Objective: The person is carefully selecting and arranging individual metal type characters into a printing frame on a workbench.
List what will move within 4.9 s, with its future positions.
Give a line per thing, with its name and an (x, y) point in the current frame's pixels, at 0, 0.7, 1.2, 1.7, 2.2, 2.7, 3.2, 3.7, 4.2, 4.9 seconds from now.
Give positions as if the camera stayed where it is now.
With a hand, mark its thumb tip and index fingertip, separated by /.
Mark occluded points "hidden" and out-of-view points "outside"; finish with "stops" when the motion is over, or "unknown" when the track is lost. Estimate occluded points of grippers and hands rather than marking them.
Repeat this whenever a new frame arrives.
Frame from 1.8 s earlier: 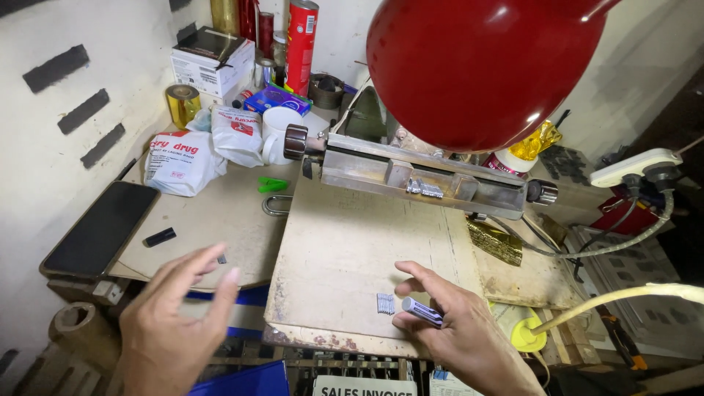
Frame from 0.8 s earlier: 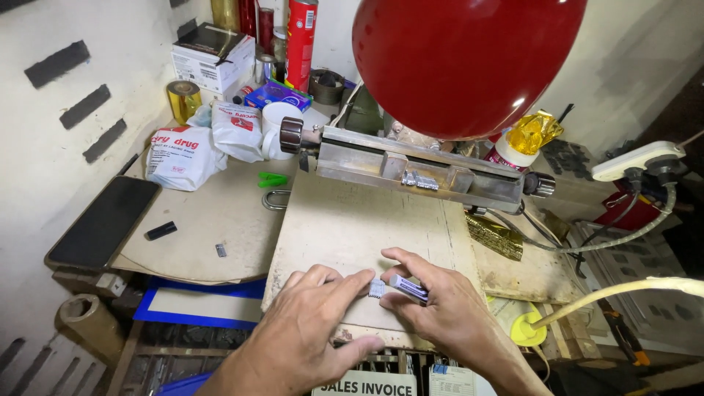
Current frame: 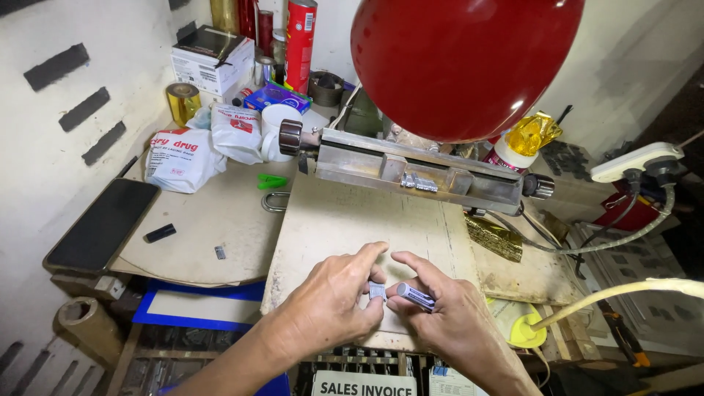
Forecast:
purple marker pen: (417, 297) (417, 305) (418, 306) (439, 322) (438, 321) (381, 263) (365, 254) (372, 257) (375, 275) (382, 280)
black marker cap: (160, 233) (160, 233) (160, 233) (160, 233) (160, 233) (160, 233) (160, 233) (165, 228) (169, 223) (305, 310)
left hand: (380, 297)/(391, 250) (382, 294)/(397, 257) (378, 300)/(395, 248) (350, 297)/(367, 255) (348, 297)/(368, 262) (328, 276)/(340, 248) (330, 281)/(344, 263) (162, 241)/(175, 205) (157, 232)/(168, 212) (312, 321)/(316, 277)
right hand: (393, 300)/(389, 260) (391, 301)/(390, 261) (396, 307)/(392, 261) (410, 319)/(408, 281) (409, 318)/(405, 289) (382, 275)/(371, 245) (400, 267)/(391, 260) (404, 256)/(387, 226) (402, 269)/(385, 241) (383, 281)/(430, 215)

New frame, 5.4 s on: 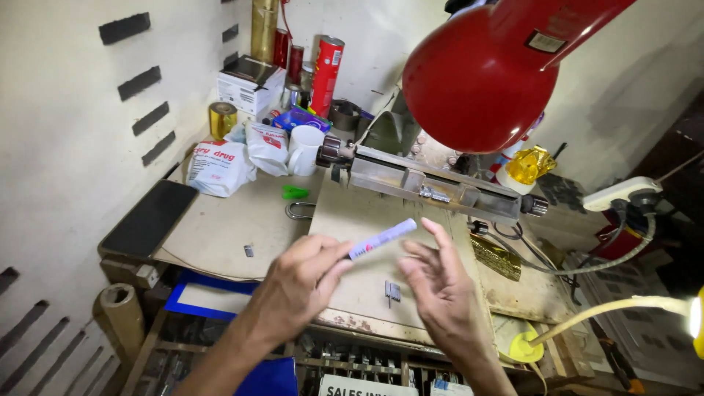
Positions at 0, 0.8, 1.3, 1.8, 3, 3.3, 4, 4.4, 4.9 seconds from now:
purple marker pen: (381, 239) (384, 254) (387, 260) (381, 266) stops
left hand: (344, 268)/(352, 241) (370, 299)/(370, 290) (375, 286)/(376, 280) (404, 303)/(400, 304) (392, 303)/(379, 317) (392, 302)/(392, 301) (393, 298)/(395, 296) (394, 300)/(394, 297) (392, 303)/(366, 317)
right hand: (409, 265)/(426, 220) (382, 310)/(396, 304) (389, 295)/(397, 297) (402, 300)/(398, 294) (396, 303)/(397, 270) (399, 301)/(402, 265) (400, 304)/(410, 262) (395, 302)/(400, 264) (393, 306)/(394, 274)

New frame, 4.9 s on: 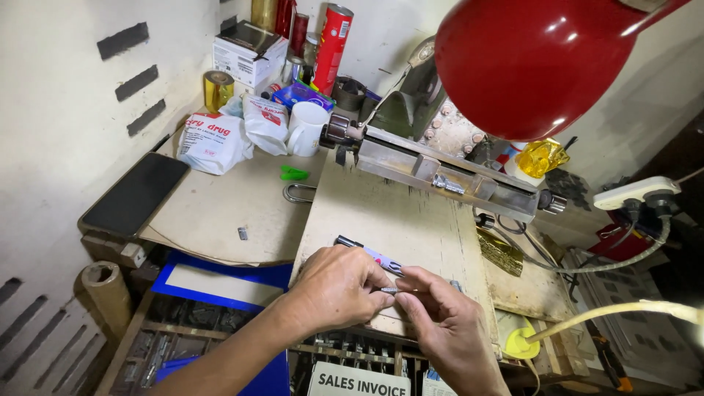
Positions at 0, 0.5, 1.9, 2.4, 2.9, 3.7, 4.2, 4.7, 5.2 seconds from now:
row of metal type pieces: (389, 290) (383, 294) hidden (423, 284) stops
left hand: (396, 298)/(368, 313) (384, 303)/(394, 296) (426, 309)/(419, 309) (437, 294)/(434, 304) (433, 293)/(433, 303) (437, 295)/(439, 305) (434, 291)/(428, 298) (435, 293)/(429, 299) (438, 296)/(435, 301)
right hand: (397, 302)/(400, 268) (402, 305)/(387, 293) (409, 310)/(400, 282) (419, 298)/(420, 264) (418, 300)/(418, 274) stops

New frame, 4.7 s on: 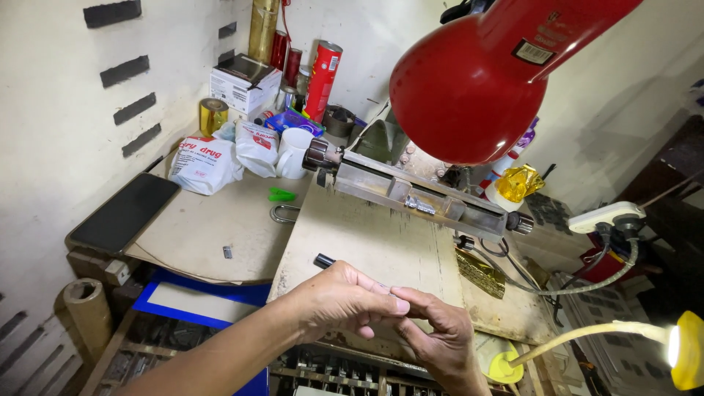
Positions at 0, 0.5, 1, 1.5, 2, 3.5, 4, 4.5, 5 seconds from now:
row of metal type pieces: (395, 300) (396, 300) (398, 299) (396, 290) (400, 296) (400, 305) (397, 307) (395, 309) (370, 303)
left hand: (407, 309)/(403, 316) (409, 312)/(407, 318) (408, 311)/(407, 321) (408, 299)/(407, 308) (411, 306)/(407, 317) (403, 311)/(415, 303) (402, 317)/(414, 306) (398, 320)/(409, 305) (375, 312)/(385, 299)
right hand: (396, 317)/(396, 292) (393, 320)/(397, 292) (394, 317)/(400, 286) (406, 315)/(415, 296) (403, 317)/(409, 312) (410, 319)/(410, 302) (408, 317)/(402, 306) (407, 316)/(399, 314) (404, 314)/(397, 304)

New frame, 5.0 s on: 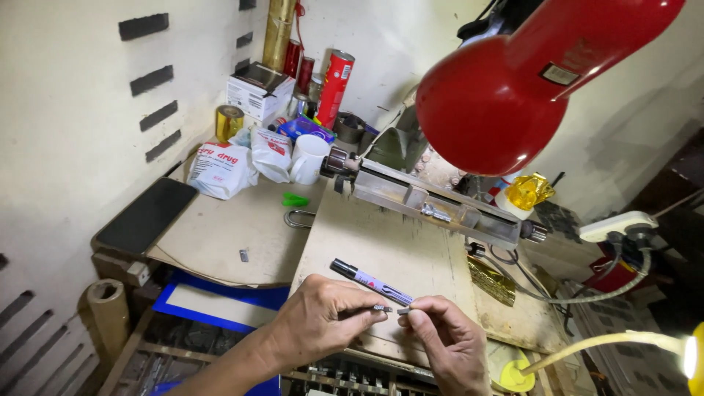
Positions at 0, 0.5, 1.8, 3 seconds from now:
row of metal type pieces: (382, 308) (376, 310) (351, 308) (374, 320)
left hand: (387, 317)/(397, 304) (373, 312)/(366, 309) (346, 315)/(352, 306) (367, 322)/(384, 304)
right hand: (414, 319)/(407, 309) (389, 321)/(379, 309) (356, 318)/(357, 314) (387, 329)/(382, 312)

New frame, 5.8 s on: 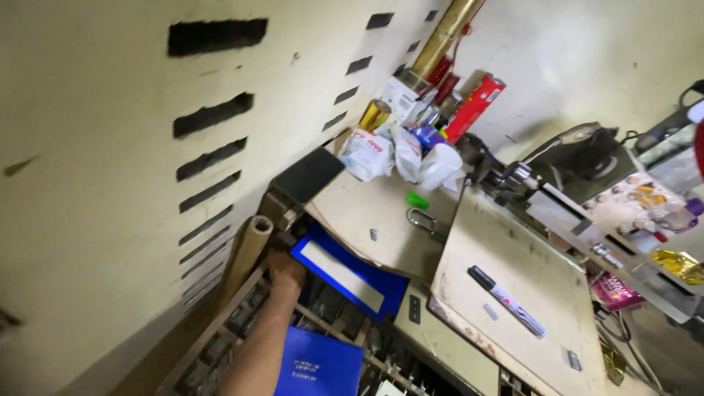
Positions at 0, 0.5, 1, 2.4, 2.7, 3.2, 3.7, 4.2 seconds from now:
row of metal type pieces: (491, 311) (491, 311) (491, 311) (488, 325) (482, 324) (484, 323) (485, 359) (502, 344)
left hand: (293, 251)/(298, 247) (274, 248)/(278, 239) (284, 276)/(282, 277) (477, 329)/(475, 313) (475, 327)/(477, 314) (476, 328)/(481, 320) (450, 322)/(462, 316) (353, 237)/(373, 234)

